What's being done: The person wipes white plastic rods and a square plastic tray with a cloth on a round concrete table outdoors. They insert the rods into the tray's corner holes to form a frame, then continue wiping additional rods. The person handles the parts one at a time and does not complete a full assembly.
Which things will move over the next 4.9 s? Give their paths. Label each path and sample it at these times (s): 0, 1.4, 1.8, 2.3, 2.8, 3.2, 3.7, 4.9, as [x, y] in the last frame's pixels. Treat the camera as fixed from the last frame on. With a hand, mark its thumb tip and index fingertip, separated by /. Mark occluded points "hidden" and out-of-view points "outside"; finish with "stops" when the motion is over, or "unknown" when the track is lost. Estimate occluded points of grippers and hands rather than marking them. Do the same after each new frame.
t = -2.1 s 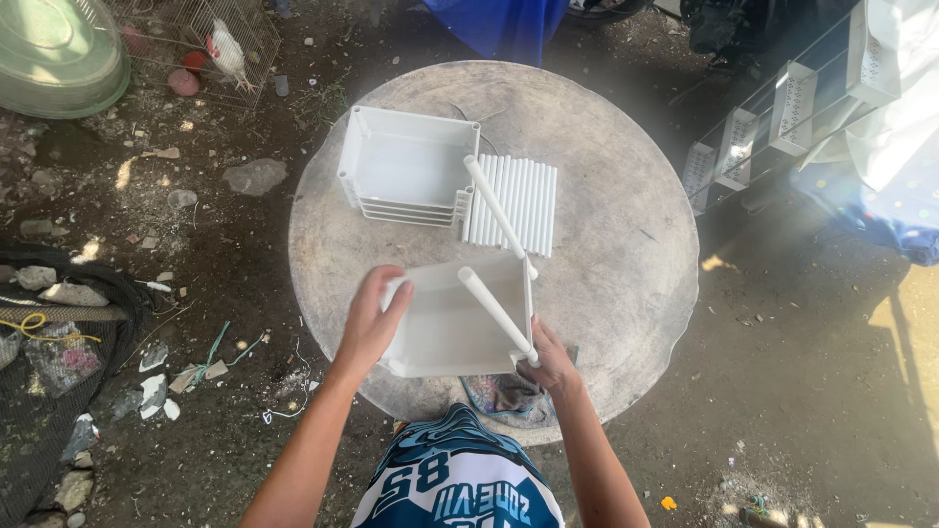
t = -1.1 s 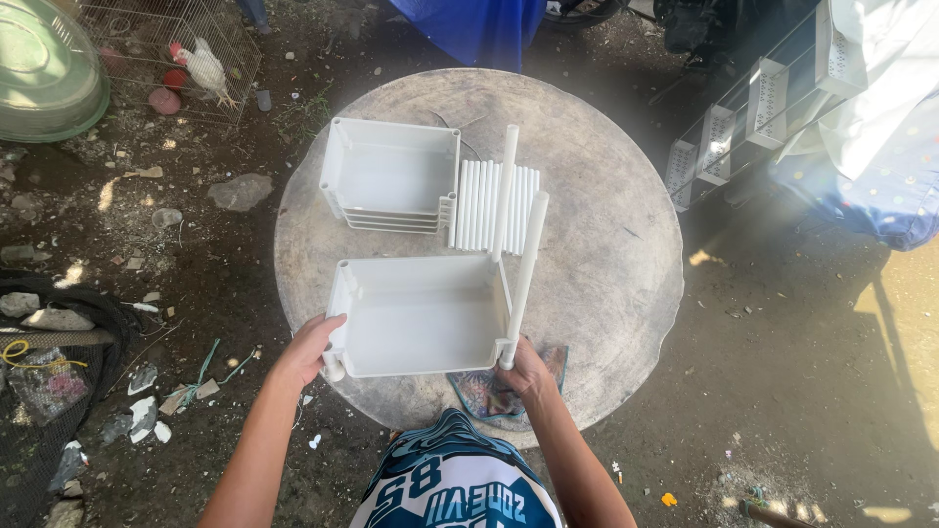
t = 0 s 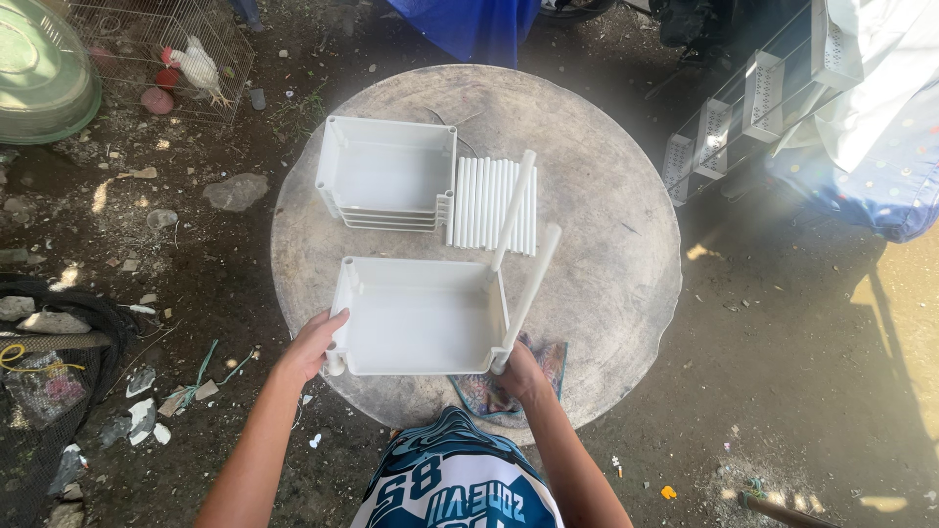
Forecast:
white plastic tray with two upright rods: [421, 315] [404, 294] [399, 296] stops
white plastic rod: [534, 211] [534, 211] [534, 211] [534, 211] [534, 211] [534, 211] [534, 211] [537, 248]
left hand: [345, 314]/[349, 311] [338, 297]/[336, 276] [337, 314]/[333, 287] [340, 321]/[328, 291] [450, 331]/[449, 287] [460, 299]/[469, 303] [475, 301]/[453, 275] [484, 327]/[479, 333]
right hand: [496, 331]/[479, 330] [455, 329]/[459, 320] [452, 316]/[455, 308] [438, 317]/[456, 293] [478, 220]/[483, 206] [469, 214]/[470, 214] [523, 216]/[517, 218] [537, 273]/[531, 280]

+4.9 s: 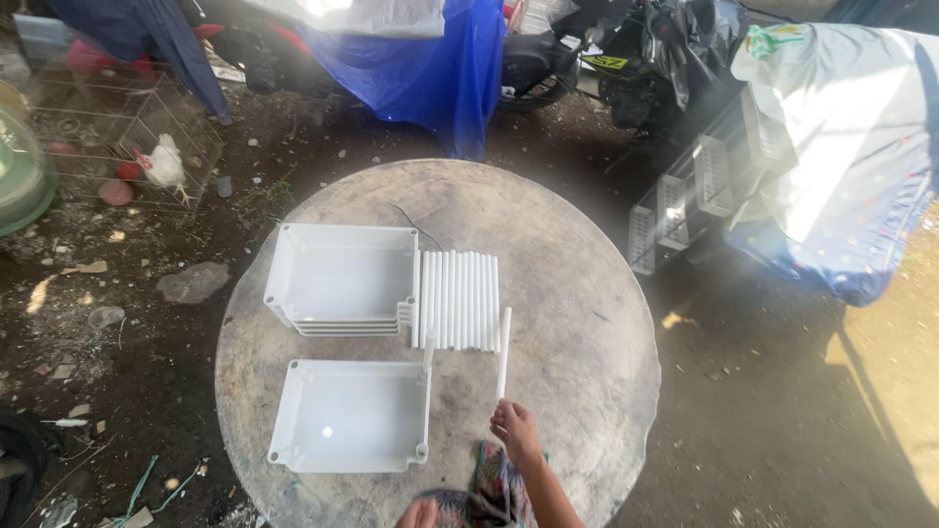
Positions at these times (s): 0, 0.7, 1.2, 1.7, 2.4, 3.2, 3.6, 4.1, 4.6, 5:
white plastic rod: [503, 358] [496, 437] [478, 447] [562, 453] outside [552, 494] outside [521, 479] [536, 524] [513, 519]
dark patterned cloth: [491, 491] [497, 501] [516, 482] [500, 470] [560, 422] [516, 467] [605, 418] [487, 468] [543, 434] [602, 427]
left hand: [441, 465]/[438, 467] outside/[480, 520] outside outside outside outside outside outside outside outside
right hand: [499, 395]/[494, 402] [512, 519]/[558, 509] [555, 527]/[533, 501] outside/[524, 527] [650, 444]/[615, 437] [567, 526]/[547, 525] [722, 455]/[681, 445] outside [612, 460]/[586, 454] [685, 459]/[627, 473]

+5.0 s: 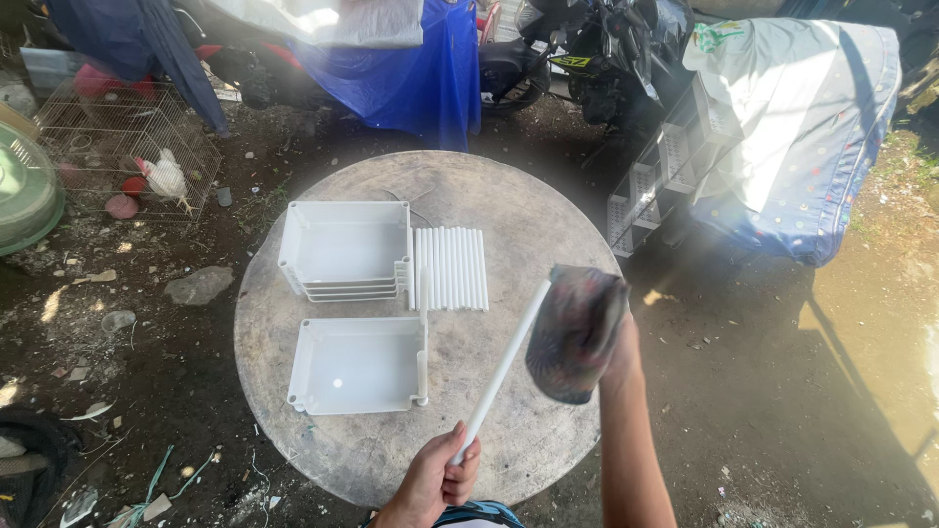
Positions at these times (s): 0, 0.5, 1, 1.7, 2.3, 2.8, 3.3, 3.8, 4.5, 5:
white plastic rod: [502, 371] [525, 366] [468, 428] [503, 353] [512, 385] [495, 389] [521, 380] [508, 357] [508, 358] [455, 348]
dark patterned cloth: [575, 331] [508, 369] [614, 325] [486, 391] [511, 389] [588, 357] [516, 372] [580, 338] [505, 357] [537, 333]
left hand: [456, 423]/[465, 458] [480, 412]/[485, 445] [435, 454]/[430, 453] [464, 398]/[460, 397] [479, 421]/[483, 451] [452, 433]/[468, 471] [491, 417]/[499, 450] [468, 401]/[477, 442] [478, 412]/[488, 439] [435, 416]/[453, 437]
right hand: [620, 283]/[580, 301] [544, 328]/[528, 330] [629, 308]/[616, 304] [523, 360]/[499, 357] [540, 333]/[522, 340] [625, 315]/[582, 317] [549, 325]/[535, 335] [611, 317]/[581, 309] [531, 310]/[521, 323] [563, 291]/[532, 294]

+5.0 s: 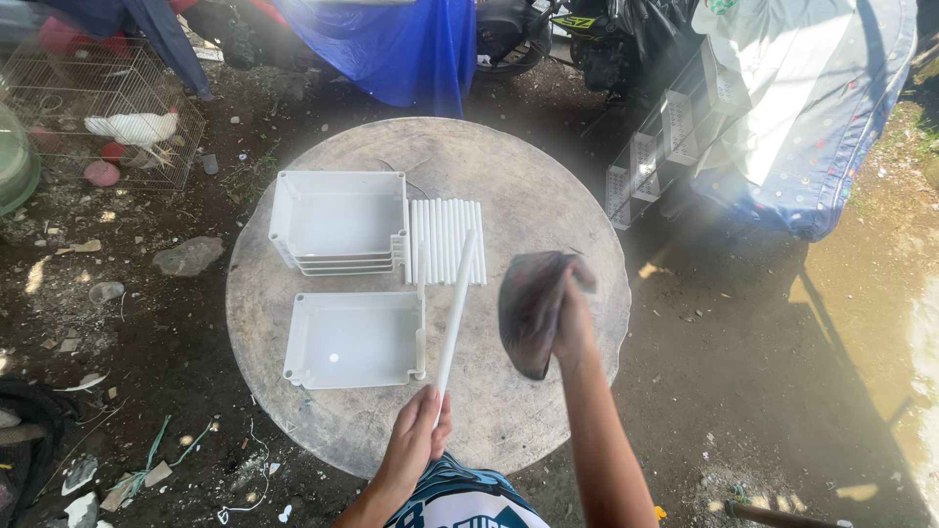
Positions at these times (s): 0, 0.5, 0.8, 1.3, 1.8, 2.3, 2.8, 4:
white plastic rod: [453, 326] [468, 340] [455, 355] [429, 313] [410, 324] [465, 369] [397, 337] [445, 356]
dark patterned cloth: [537, 309] [470, 375] [456, 387] [447, 346] [492, 399] [466, 379] [425, 436] [437, 394]
left hand: [435, 395]/[453, 415] [439, 330]/[451, 318] [434, 315]/[441, 333] [414, 220]/[416, 261] [369, 168]/[375, 212] [452, 247]/[439, 285] [353, 201]/[355, 236] [412, 207]/[395, 242]
right hand: [564, 266]/[532, 270] [488, 334]/[470, 345] [467, 343]/[453, 370] [441, 353]/[439, 358] [508, 367]/[485, 369] [449, 340]/[448, 360] [430, 375]/[423, 394] [453, 349]/[448, 364]

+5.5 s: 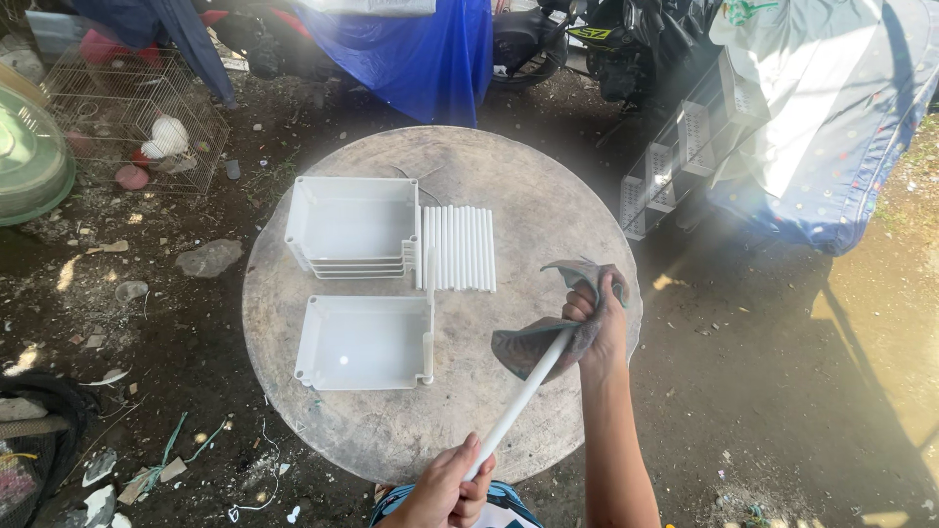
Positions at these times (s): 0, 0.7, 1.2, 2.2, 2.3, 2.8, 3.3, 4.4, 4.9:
white plastic rod: [521, 399] [539, 386] [542, 401] [508, 379] [527, 358] [552, 354] [538, 372] [520, 380] [537, 337]
dark patterned cloth: [558, 326] [548, 365] [583, 354] [642, 338] [574, 363] [544, 387] [648, 329] [626, 321] [513, 376]
left hand: [472, 439]/[483, 472] [485, 438]/[494, 468] [488, 450]/[497, 482] [457, 435]/[472, 470] [473, 412]/[487, 449] [519, 409]/[523, 436] [482, 433]/[485, 472] [461, 437]/[480, 468] [503, 399]/[498, 415]
right hand: [610, 268]/[596, 281] [573, 331]/[561, 340] [631, 312]/[607, 321] [692, 306]/[646, 296] [604, 325]/[561, 325] [560, 340]/[541, 347] [685, 291]/[646, 290] [648, 279]/[614, 279] [522, 350]/[511, 363]

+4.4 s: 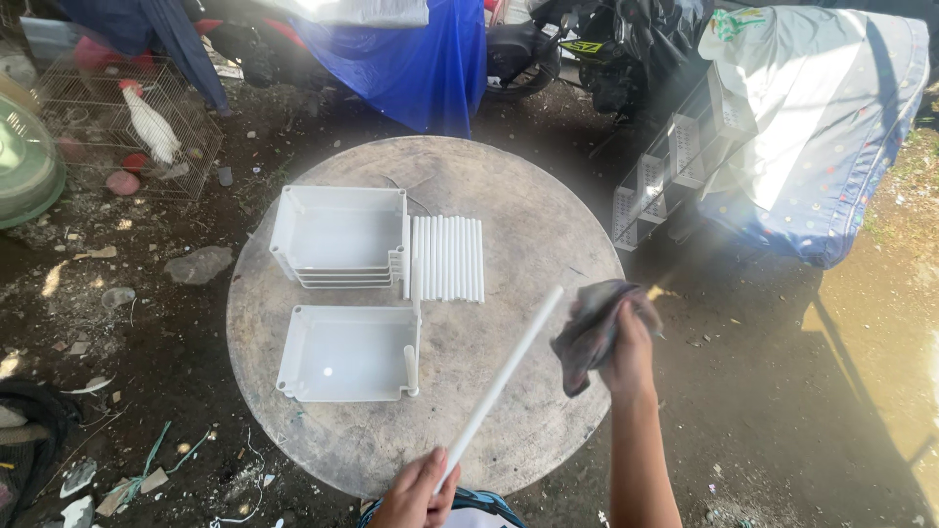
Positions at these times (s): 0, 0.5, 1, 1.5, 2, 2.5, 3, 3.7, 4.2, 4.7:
white plastic rod: [496, 390] [513, 346] [505, 405] [489, 361] [453, 353] [479, 409] [396, 317] [537, 327] [525, 382] [488, 411]
dark patterned cloth: [599, 331] [485, 387] [548, 339] [485, 368] [465, 429] [487, 407] [466, 455] [520, 357] [535, 355] [604, 314]
left hand: [435, 448]/[453, 480] [477, 410]/[473, 425] [447, 459]/[448, 496] [432, 376]/[432, 380] [433, 227]/[433, 258] [480, 275]/[470, 305] [317, 184]/[336, 212] [489, 367]/[470, 366] [472, 433]/[475, 465] [410, 479]/[414, 517]
right hand: [620, 290]/[588, 290] [495, 360]/[484, 373] [611, 280]/[604, 284] [490, 348]/[479, 359] [469, 402]/[464, 421] [469, 380]/[465, 399] [470, 443]/[469, 463] [533, 332]/[512, 330] [578, 312]/[565, 318] [660, 286]/[628, 275]

